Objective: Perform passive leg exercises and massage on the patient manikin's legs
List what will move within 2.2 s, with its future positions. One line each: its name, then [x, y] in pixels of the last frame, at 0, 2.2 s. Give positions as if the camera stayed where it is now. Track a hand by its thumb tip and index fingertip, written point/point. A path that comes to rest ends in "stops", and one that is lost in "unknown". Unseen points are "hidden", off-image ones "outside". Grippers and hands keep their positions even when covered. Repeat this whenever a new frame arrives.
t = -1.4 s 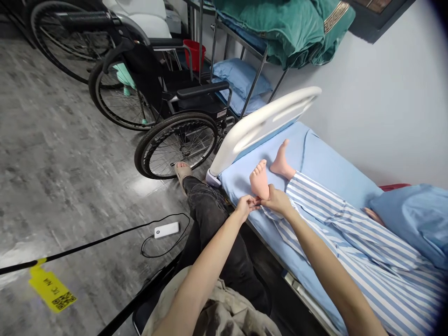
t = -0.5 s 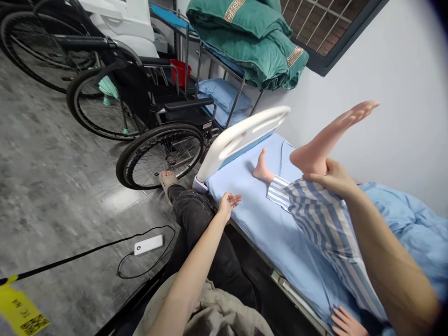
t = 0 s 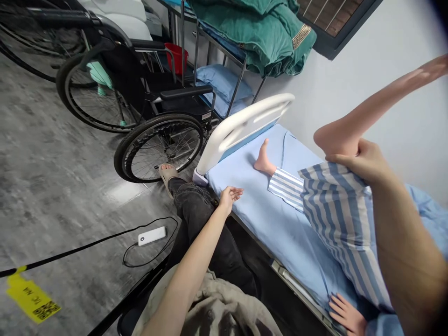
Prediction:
manikin leg with bare foot: [346, 135] [246, 174]
right hand: [327, 157]/[336, 150] [249, 184]/[250, 180]

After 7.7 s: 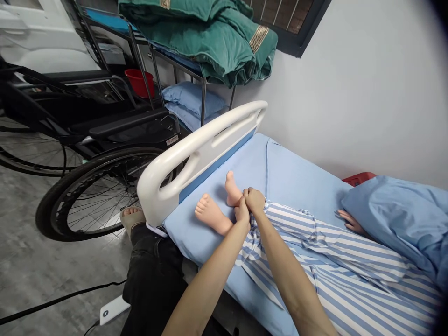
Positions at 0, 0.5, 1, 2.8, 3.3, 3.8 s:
right hand: [247, 190]/[247, 195] [234, 209]/[234, 199] [227, 217]/[227, 222] [229, 211]/[227, 219] [229, 221]/[229, 219] [226, 216]/[227, 217]

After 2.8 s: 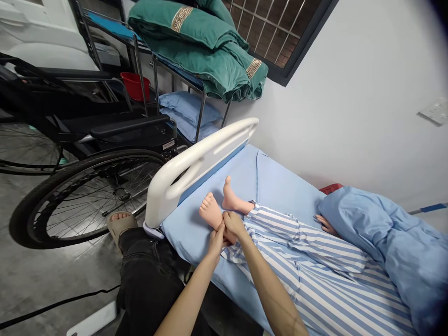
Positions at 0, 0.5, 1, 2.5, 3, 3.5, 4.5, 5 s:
right hand: [225, 213]/[223, 222] [226, 222]/[225, 221] [223, 218]/[223, 220] [228, 211]/[233, 200] stops

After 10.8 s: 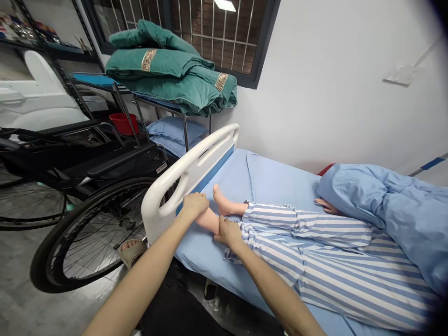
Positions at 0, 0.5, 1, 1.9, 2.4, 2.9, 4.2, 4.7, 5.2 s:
right hand: [217, 238]/[220, 221] [217, 237]/[220, 222] [223, 206]/[222, 209] [221, 193]/[221, 198] unknown

